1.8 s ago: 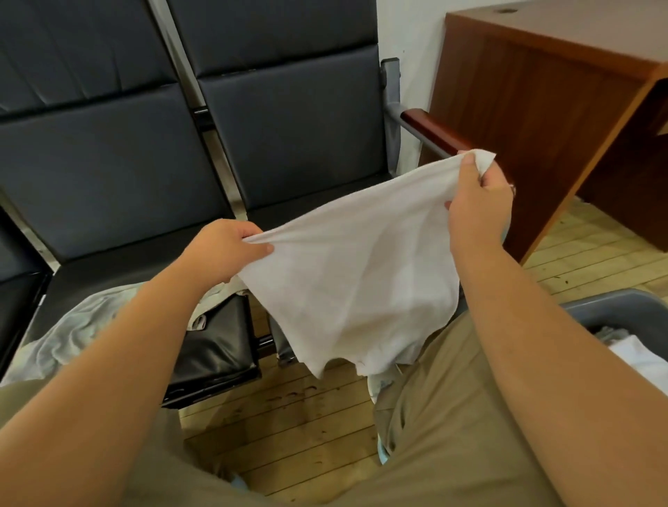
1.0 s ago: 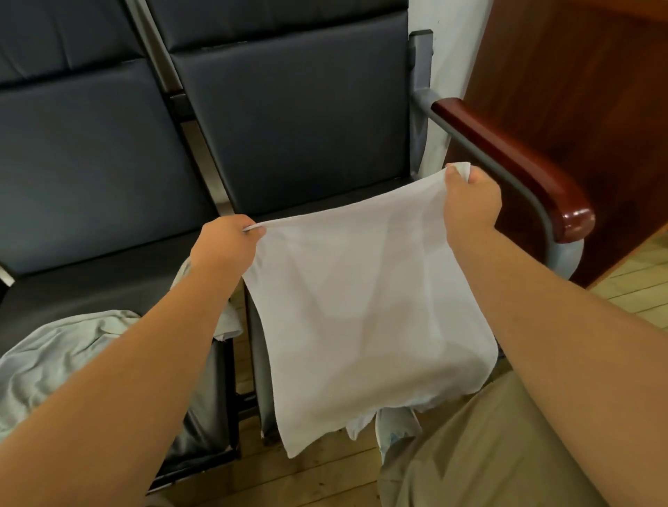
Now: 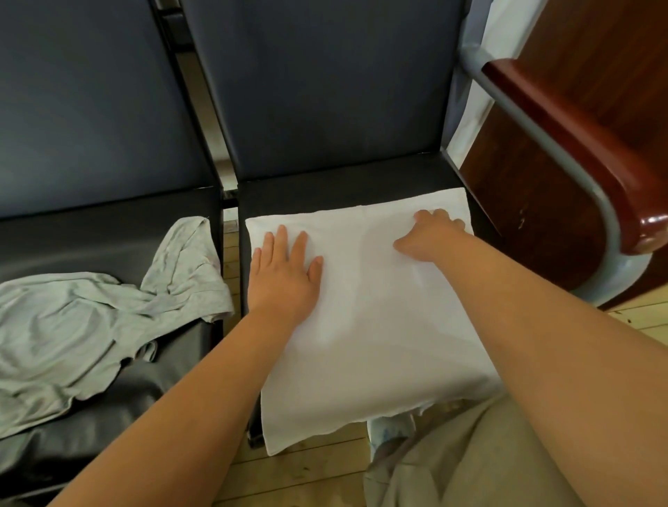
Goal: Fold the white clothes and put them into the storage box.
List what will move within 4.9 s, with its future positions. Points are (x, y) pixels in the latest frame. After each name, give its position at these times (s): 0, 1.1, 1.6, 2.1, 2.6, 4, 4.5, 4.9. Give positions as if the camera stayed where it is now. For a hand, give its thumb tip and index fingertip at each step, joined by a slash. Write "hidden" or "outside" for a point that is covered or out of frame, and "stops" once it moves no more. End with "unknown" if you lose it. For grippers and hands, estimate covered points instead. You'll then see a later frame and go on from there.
white tank top: (367, 314) (378, 294) (384, 295) (387, 293) (387, 296) (379, 285) (373, 291) (373, 294)
left hand: (316, 256)/(299, 232) (349, 252)/(325, 228) (365, 281)/(340, 249) (366, 280)/(341, 249) (365, 281)/(340, 250) (347, 262)/(337, 256) stops
right hand: (400, 240)/(421, 217) (482, 237)/(491, 235) (489, 301)/(482, 296) (481, 279)/(473, 264) (484, 292)/(501, 296) (445, 206)/(467, 198) (457, 197)/(460, 175) (424, 205)/(432, 200)

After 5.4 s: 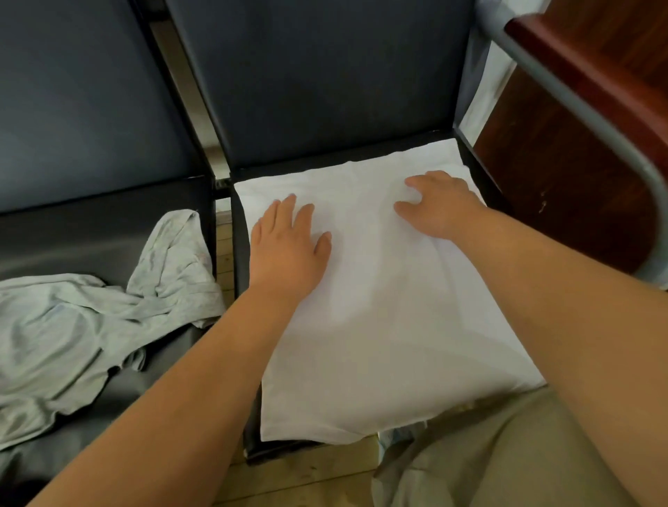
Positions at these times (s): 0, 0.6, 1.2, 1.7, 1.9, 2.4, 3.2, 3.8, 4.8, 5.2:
white tank top: (376, 293) (369, 280) (363, 292) (376, 289) (375, 286) (375, 295) (367, 285) (376, 232) (368, 233) (370, 230)
left hand: (322, 233)/(306, 208) (314, 223)/(293, 193) (409, 433)/(414, 442) (381, 463)/(343, 420) (380, 468)/(367, 435) (390, 477)/(389, 456) (372, 359)/(378, 359) (339, 222)/(339, 221) (287, 304)/(272, 290) (271, 291)/(260, 278)
right hand: (398, 201)/(411, 178) (391, 199)/(408, 173) (474, 286)/(452, 299) (480, 423)/(496, 415) (471, 426)/(492, 404) (466, 458)/(484, 419) (495, 315)/(508, 313) (420, 178)/(432, 184) (480, 234)/(488, 232) (498, 236)/(515, 215)

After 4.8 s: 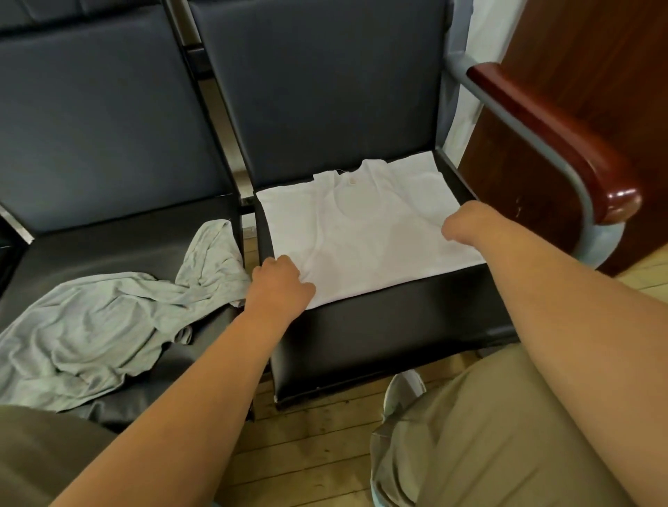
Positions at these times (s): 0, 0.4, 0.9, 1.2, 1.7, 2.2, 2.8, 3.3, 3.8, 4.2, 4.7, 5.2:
white tank top: (367, 232) (368, 229) (364, 230) (359, 251) (359, 282) (359, 262) (355, 249) (378, 264) (392, 269) (387, 276) stops
left hand: (304, 287)/(292, 278) (291, 276)/(283, 266) (311, 296)/(319, 283) (306, 317)/(318, 311) (290, 337)/(267, 344) (279, 339)/(274, 353) (259, 335)/(259, 330) (347, 300)/(347, 274) (363, 326)/(365, 287) (338, 346)/(349, 303) (338, 345)/(353, 300) (318, 342)/(365, 330)
right hand: (455, 227)/(463, 227) (470, 228)/(484, 213) (396, 255)/(400, 244) (398, 285)/(406, 274) (327, 249)/(337, 257) (257, 246)/(267, 228) (268, 209)/(266, 214) (334, 182)/(326, 169) (366, 216)/(358, 216) (366, 223)/(353, 209) (375, 211)/(371, 212) (380, 219)/(387, 214)

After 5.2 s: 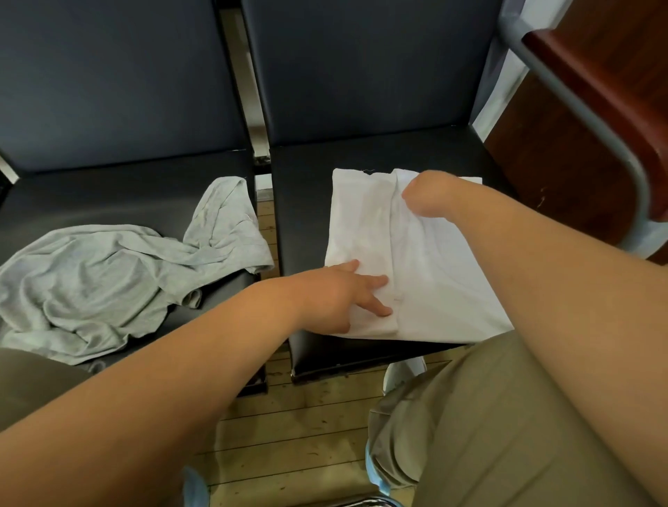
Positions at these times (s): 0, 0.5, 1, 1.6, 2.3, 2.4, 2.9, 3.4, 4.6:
white tank top: (412, 256) (376, 242) (372, 244) (350, 229) (312, 240) (318, 241) (335, 232) (333, 217) (345, 264)
left hand: (341, 318)/(392, 309) (380, 307)/(399, 293) (410, 331)/(419, 323) (311, 269)/(335, 261) (271, 267)/(261, 260) (278, 272)/(261, 259) (324, 274)/(322, 275) (335, 260)/(325, 244) (315, 268)/(301, 252)
right hand: (413, 193)/(418, 189) (444, 184)/(444, 176) (451, 192)/(457, 188) (400, 144)/(390, 134) (341, 194)/(334, 196) (334, 222)/(325, 225) (318, 321)/(336, 249) (364, 239)/(369, 247) (363, 234)/(382, 224)

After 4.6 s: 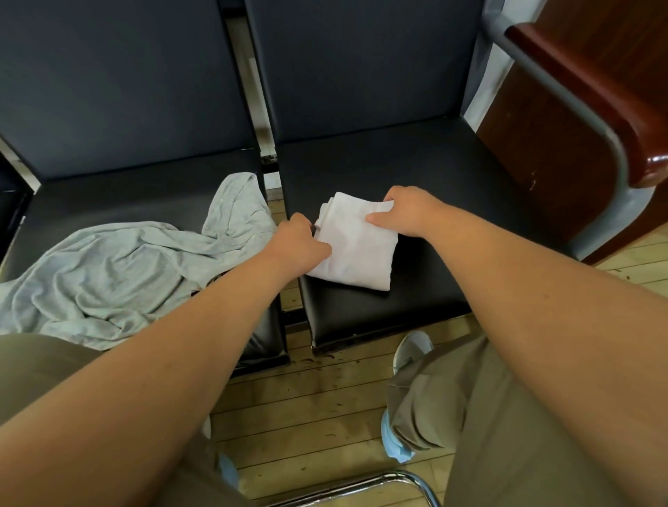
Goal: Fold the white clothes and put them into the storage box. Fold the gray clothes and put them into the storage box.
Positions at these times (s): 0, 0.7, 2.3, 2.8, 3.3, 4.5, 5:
white tank top: (355, 243) (401, 217) outside outside hidden hidden hidden
gray tank top: (125, 272) (125, 272) (125, 272) (125, 272) (125, 272) (151, 279) (188, 241)
left hand: (327, 249)/(313, 237) (383, 213)/(375, 185) outside outside/(666, 290) (324, 189)/(329, 194) (181, 224)/(160, 221) (226, 285)/(199, 267)
right hand: (369, 216)/(386, 208) (404, 201)/(409, 183) outside outside (392, 137)/(385, 149) (233, 186)/(237, 191) (228, 123)/(239, 138)

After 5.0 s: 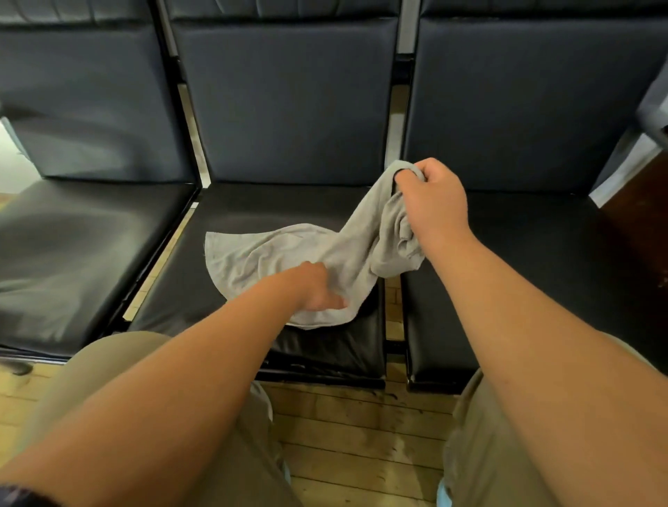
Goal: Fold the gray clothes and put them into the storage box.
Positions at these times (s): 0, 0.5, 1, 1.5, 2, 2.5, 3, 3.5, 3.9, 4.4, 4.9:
gray tank top: (329, 256) (355, 247) (348, 279) (381, 238) (372, 252) (408, 249) (461, 234) (462, 284) (530, 385) (628, 407) (626, 350)
left hand: (348, 301)/(322, 279) (336, 236)/(331, 240) (381, 219)/(381, 225) (314, 235)/(317, 234) (377, 227)/(391, 192) (394, 217)/(388, 182) (367, 239)/(357, 254) (443, 290)/(435, 304) (526, 374)/(520, 387) (594, 346)/(552, 356) (540, 228)/(512, 243)
right hand: (406, 174)/(406, 186) (457, 205)/(457, 203) (384, 231)/(388, 238) (472, 186)/(466, 200) (385, 236)/(382, 218) (408, 198)/(404, 200) (555, 162)/(558, 171) (503, 293)/(497, 300) (589, 334)/(587, 351) outside outside

